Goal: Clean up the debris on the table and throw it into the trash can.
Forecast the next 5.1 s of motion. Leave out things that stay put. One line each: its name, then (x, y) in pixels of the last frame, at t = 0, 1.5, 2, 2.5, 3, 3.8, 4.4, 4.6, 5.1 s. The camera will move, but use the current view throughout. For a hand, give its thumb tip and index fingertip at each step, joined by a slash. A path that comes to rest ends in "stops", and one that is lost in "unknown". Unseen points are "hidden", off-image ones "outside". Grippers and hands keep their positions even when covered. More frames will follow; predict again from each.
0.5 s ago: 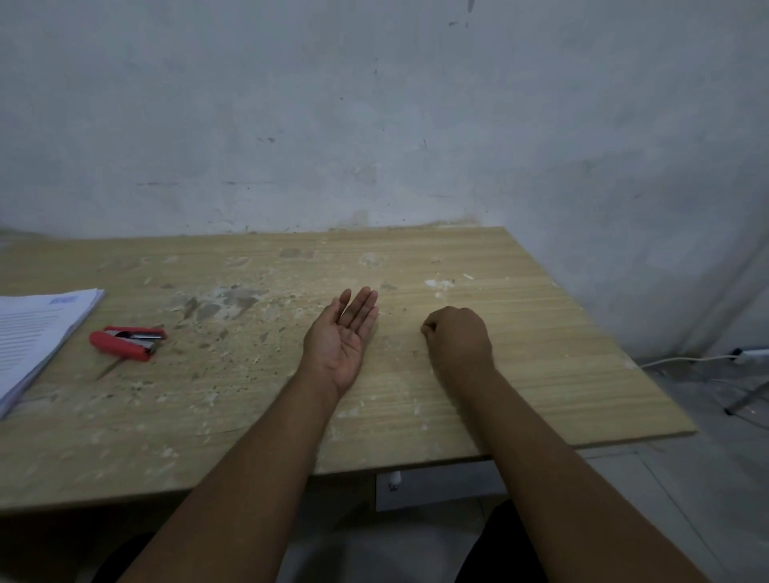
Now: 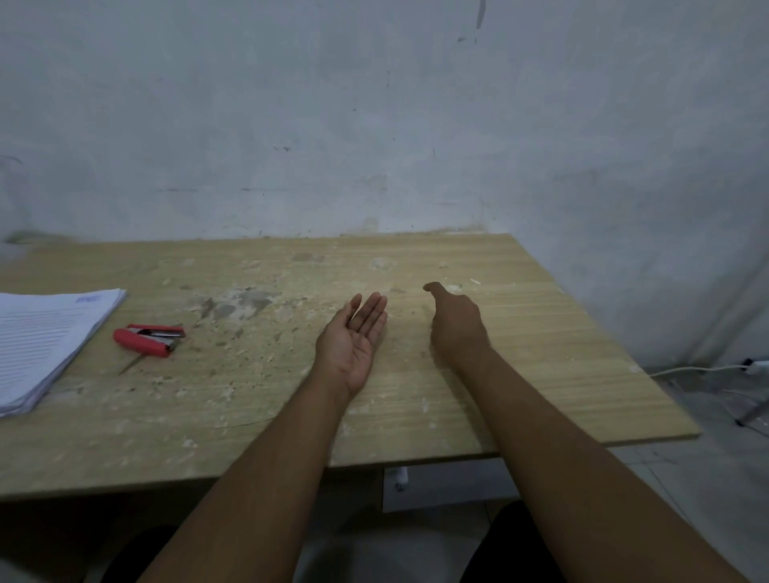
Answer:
tiny pale debris bits: hidden (377, 321) (340, 329) (296, 339) (266, 337) (53, 382) outside outside hidden
left hand: (353, 309)/(366, 304) (296, 312)/(313, 305) (295, 316)/(312, 309) (274, 317)/(317, 311) (254, 316)/(283, 295) (26, 351)/(66, 321) outside outside outside
right hand: (451, 319)/(427, 287) (374, 311)/(382, 314) (378, 316)/(372, 323) (301, 336)/(298, 336) (290, 315)/(284, 316) (102, 342)/(90, 356) outside outside outside

